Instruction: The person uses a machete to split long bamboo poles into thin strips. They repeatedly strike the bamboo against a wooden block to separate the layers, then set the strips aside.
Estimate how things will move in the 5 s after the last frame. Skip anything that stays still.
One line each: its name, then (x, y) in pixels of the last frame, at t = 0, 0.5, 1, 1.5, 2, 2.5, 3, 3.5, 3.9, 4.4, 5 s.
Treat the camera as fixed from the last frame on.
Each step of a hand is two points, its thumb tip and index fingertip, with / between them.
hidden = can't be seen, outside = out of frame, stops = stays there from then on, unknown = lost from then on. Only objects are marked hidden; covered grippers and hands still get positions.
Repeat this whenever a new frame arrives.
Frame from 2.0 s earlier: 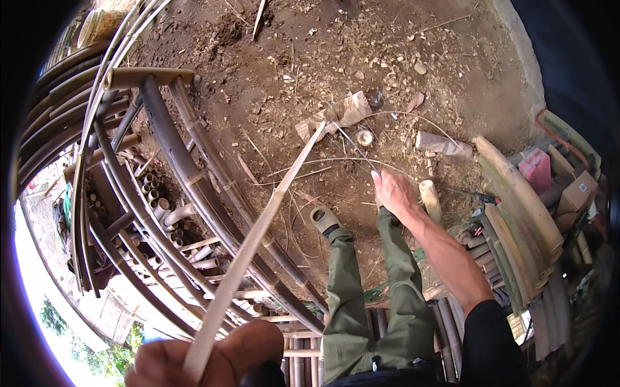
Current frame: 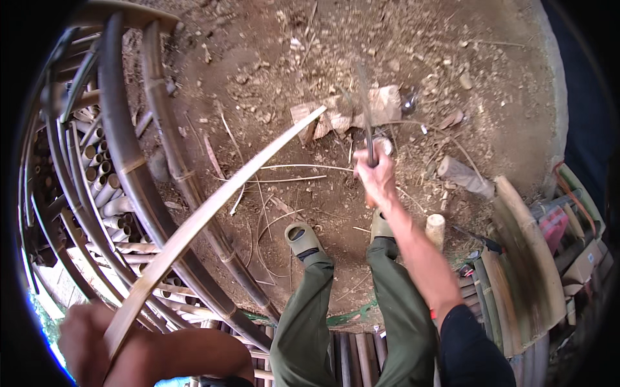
machete: (369, 135) outside hidden hidden hidden hidden hidden hidden hidden hidden hidden
right hand: (359, 159)/(362, 150) outside unknown

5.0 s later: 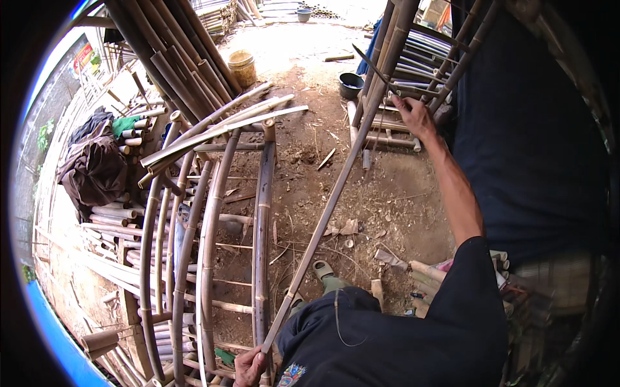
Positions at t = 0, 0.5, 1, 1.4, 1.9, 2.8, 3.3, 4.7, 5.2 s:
machete: (383, 77) (380, 111) (289, 181) (314, 139) (386, 91) (307, 197) (377, 107) (309, 180) (268, 249)
long thin bamboo strip: (320, 230) (278, 235) (275, 226) (294, 241) (325, 240) (303, 222) (321, 226) (264, 239) (254, 241)
left hand: (261, 355)/(267, 351) (260, 310)/(269, 298) (263, 254)/(276, 238) (273, 286)/(287, 270) (251, 367)/(270, 360) (294, 271)/(295, 254) (271, 344)/(276, 332) (266, 287)/(248, 265) (258, 266)/(263, 262)
right hand: (395, 101)/(401, 110) (382, 116)/(385, 127) (301, 206)/(319, 195) (322, 168)/(336, 167) (400, 110)/(407, 120) (329, 206)/(340, 196) (388, 129)/(396, 134) (290, 179)/(296, 188) (276, 256)/(294, 238)

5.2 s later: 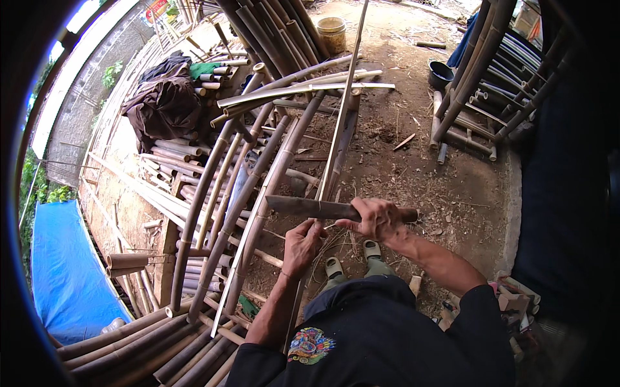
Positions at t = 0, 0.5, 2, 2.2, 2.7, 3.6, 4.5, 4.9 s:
machete: (334, 210) (395, 128) (531, 84) (457, 94) (370, 150) (448, 131) (346, 186) (378, 135)
long thin bamboo strip: (323, 198) (352, 208) (320, 210) (306, 210) (351, 187) (360, 209) (329, 195) (338, 208)
left hand: (319, 224)/(325, 222) (315, 288)/(318, 283) (234, 333)/(235, 329) (283, 275)/(283, 284) (339, 214)/(346, 214) (288, 303)/(295, 310) (330, 222)/(332, 213) (324, 251)/(323, 242)
right hand: (340, 219)/(362, 206) (399, 142)/(416, 145) (533, 93)/(542, 112) (471, 116)/(479, 126) (372, 171)/(389, 172) (444, 140)/(448, 142) (354, 201)/(375, 194) (383, 153)/(402, 160)

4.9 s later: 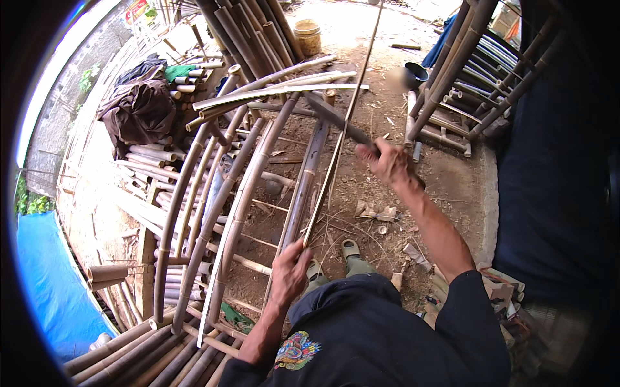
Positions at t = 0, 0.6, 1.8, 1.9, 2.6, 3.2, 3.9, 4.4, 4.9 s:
machete: (356, 134) (398, 100) (339, 183) (334, 189) (389, 102) (350, 148) (418, 74) (430, 101) (371, 149)
long thin bamboo strip: (318, 208) (334, 206) (323, 191) (323, 188) (335, 205) (352, 162) (343, 195) (332, 207) (356, 198)
left hand: (306, 252)/(305, 243) (270, 301)/(271, 298) (315, 213)/(321, 204) (318, 204)/(323, 196) (297, 290)/(300, 277) (349, 172)/(354, 157) (301, 271)/(305, 257) (293, 281)/(299, 268) (336, 235)/(343, 221)
right hand: (362, 151)/(380, 158) (404, 126)/(412, 131) (356, 194)/(371, 190) (342, 206)/(360, 198) (398, 126)/(409, 132) (372, 156)/(388, 141) (429, 94)/(437, 105) (433, 108)/(436, 120) (382, 165)/(395, 165)

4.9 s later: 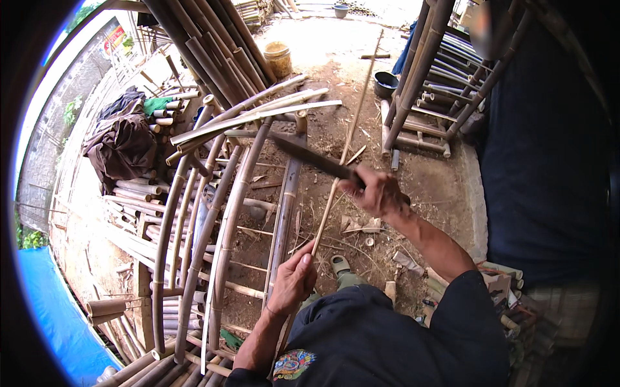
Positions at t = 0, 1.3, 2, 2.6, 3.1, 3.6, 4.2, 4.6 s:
machete: (334, 168) (454, 98) (346, 202) (402, 108) (360, 121) (299, 114) (308, 186) (279, 184)
long thin bamboo strip: (325, 218) (307, 243) (347, 193) (351, 219) (310, 199) (274, 177) (215, 283) (260, 236)
left hand: (308, 255)/(315, 241) (267, 355)/(273, 353) (345, 227)/(353, 231) (276, 329)/(280, 342) (245, 302)/(253, 315) (266, 205)/(274, 214) (55, 242)/(58, 232) outside/(182, 378)
right hand: (345, 183)/(361, 180) (456, 110)/(457, 124) (363, 201)/(371, 193) (404, 120)/(411, 131) (349, 107)/(351, 114) (308, 124)/(322, 129) (300, 189)/(312, 199) (269, 189)/(276, 194)

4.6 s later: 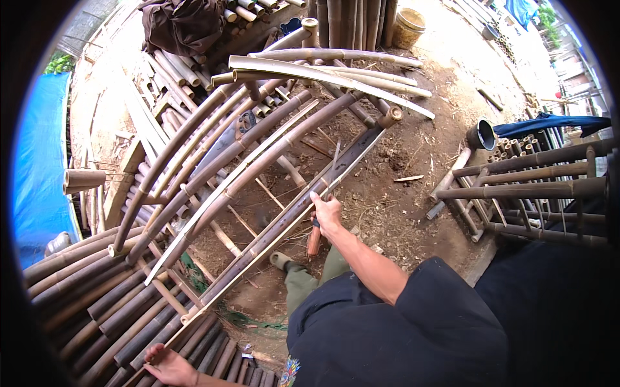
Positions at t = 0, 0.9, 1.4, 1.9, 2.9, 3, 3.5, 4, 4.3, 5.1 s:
machete: (326, 193) (308, 175) (267, 221) (279, 239) (353, 132) (353, 128) (362, 156) (387, 253) (371, 326) (241, 265)
long thin bamboo strip: (271, 244) (238, 242) (210, 276) (232, 265) (285, 213) (288, 213) (289, 205) (278, 215) stops
bamboo strip with dark back: (221, 184) (221, 184) (221, 184) (221, 184) (221, 184) (221, 184) (221, 184) (221, 184) (227, 184) (180, 278)
left hand: (141, 366)/(142, 358) (144, 340)/(150, 343) (201, 299)/(192, 309) (215, 284)/(210, 292) (269, 245)/(257, 233) (278, 241)/(265, 230) (291, 199)/(288, 193) (294, 198)/(290, 186) (212, 205)/(204, 206) (184, 284)/(173, 269)
right hand: (313, 192)/(316, 200) (304, 182)/(316, 183) (271, 231)/(272, 222) (282, 253)/(287, 243) (357, 143)/(356, 135) (358, 139)/(357, 132) (368, 165)/(365, 156) (384, 263)/(388, 254) (365, 332)/(373, 333) (244, 278)/(240, 267)

